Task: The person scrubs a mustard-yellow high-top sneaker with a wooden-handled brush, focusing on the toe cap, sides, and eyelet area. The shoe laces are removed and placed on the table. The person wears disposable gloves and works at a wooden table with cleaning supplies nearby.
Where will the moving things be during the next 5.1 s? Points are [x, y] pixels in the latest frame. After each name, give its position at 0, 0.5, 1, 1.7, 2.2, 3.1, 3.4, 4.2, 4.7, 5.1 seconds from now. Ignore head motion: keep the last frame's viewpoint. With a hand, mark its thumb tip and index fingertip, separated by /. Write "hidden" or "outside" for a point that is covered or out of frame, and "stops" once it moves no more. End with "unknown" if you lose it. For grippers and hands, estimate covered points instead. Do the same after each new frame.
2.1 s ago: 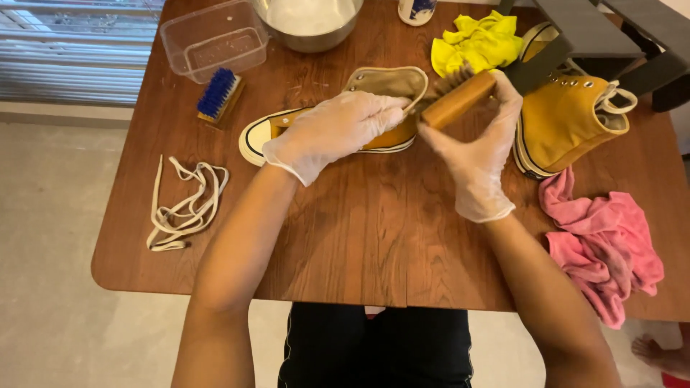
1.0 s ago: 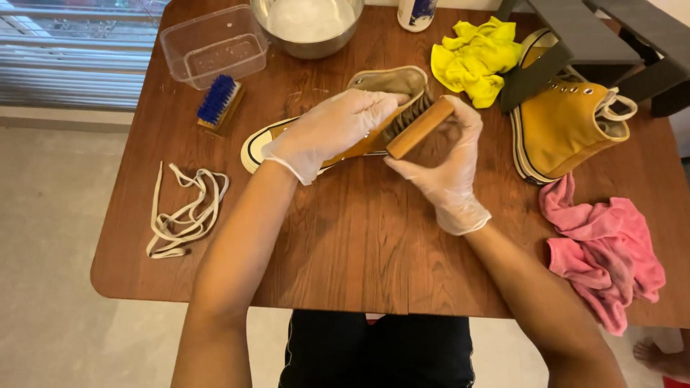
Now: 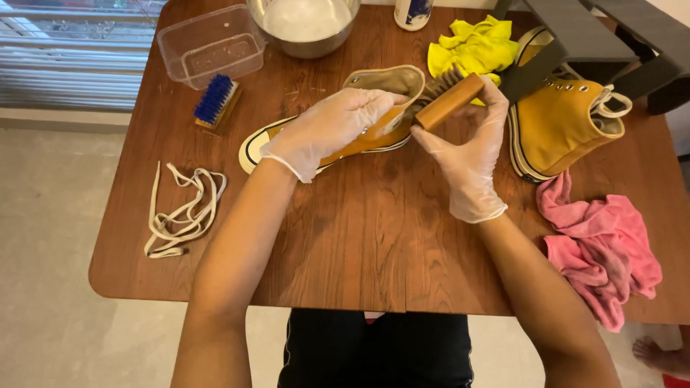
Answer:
wooden brush with brown bristles: [445, 99] [421, 117] [401, 143] [439, 105] [446, 105] [434, 116] [392, 147] [396, 140] [378, 155] [388, 146]
left hand: [389, 97]/[406, 99] [386, 90]/[406, 93] [385, 94]/[404, 97] [394, 99]/[402, 111] [394, 111]/[405, 107] [405, 98]/[410, 106] [409, 85]/[416, 105] [404, 85]/[432, 106] [391, 78]/[414, 86] [401, 70]/[430, 85]
right hand: [415, 130]/[488, 78] [386, 151]/[452, 86] [384, 185]/[428, 112] [408, 142]/[468, 84] [416, 138]/[475, 80] [404, 163]/[464, 86] [372, 202]/[413, 110] [372, 189]/[417, 97] [374, 205]/[392, 119] [374, 196]/[407, 108]

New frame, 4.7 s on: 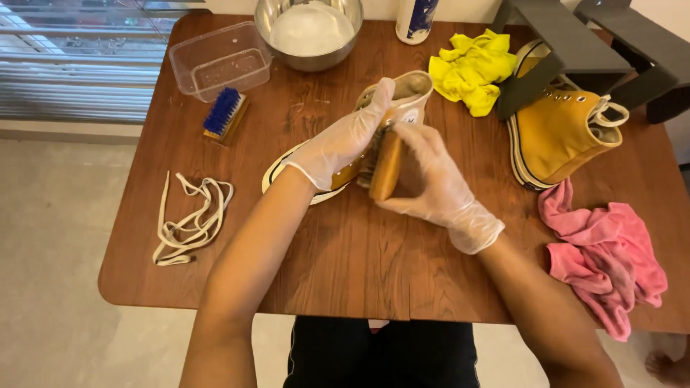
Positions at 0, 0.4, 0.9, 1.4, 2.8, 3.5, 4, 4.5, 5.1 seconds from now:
wooden brush with brown bristles: [382, 163] [391, 154] [487, 95] [466, 81] [468, 101] [470, 106] [470, 103] [460, 91] [445, 109]
left hand: [394, 88]/[416, 96] [404, 81]/[431, 95] [387, 131]/[388, 122] [390, 131]/[359, 147] [391, 134]/[420, 114] [385, 135]/[418, 108] [381, 140]/[407, 119] [387, 138]/[409, 125] [396, 141]/[414, 134]
right hand: [377, 211]/[395, 127] [377, 202]/[410, 117] [452, 136]/[528, 68] [433, 123]/[506, 52] [441, 142]/[505, 75] [445, 147]/[505, 79] [440, 139]/[510, 75] [443, 123]/[506, 55] [438, 136]/[477, 73]

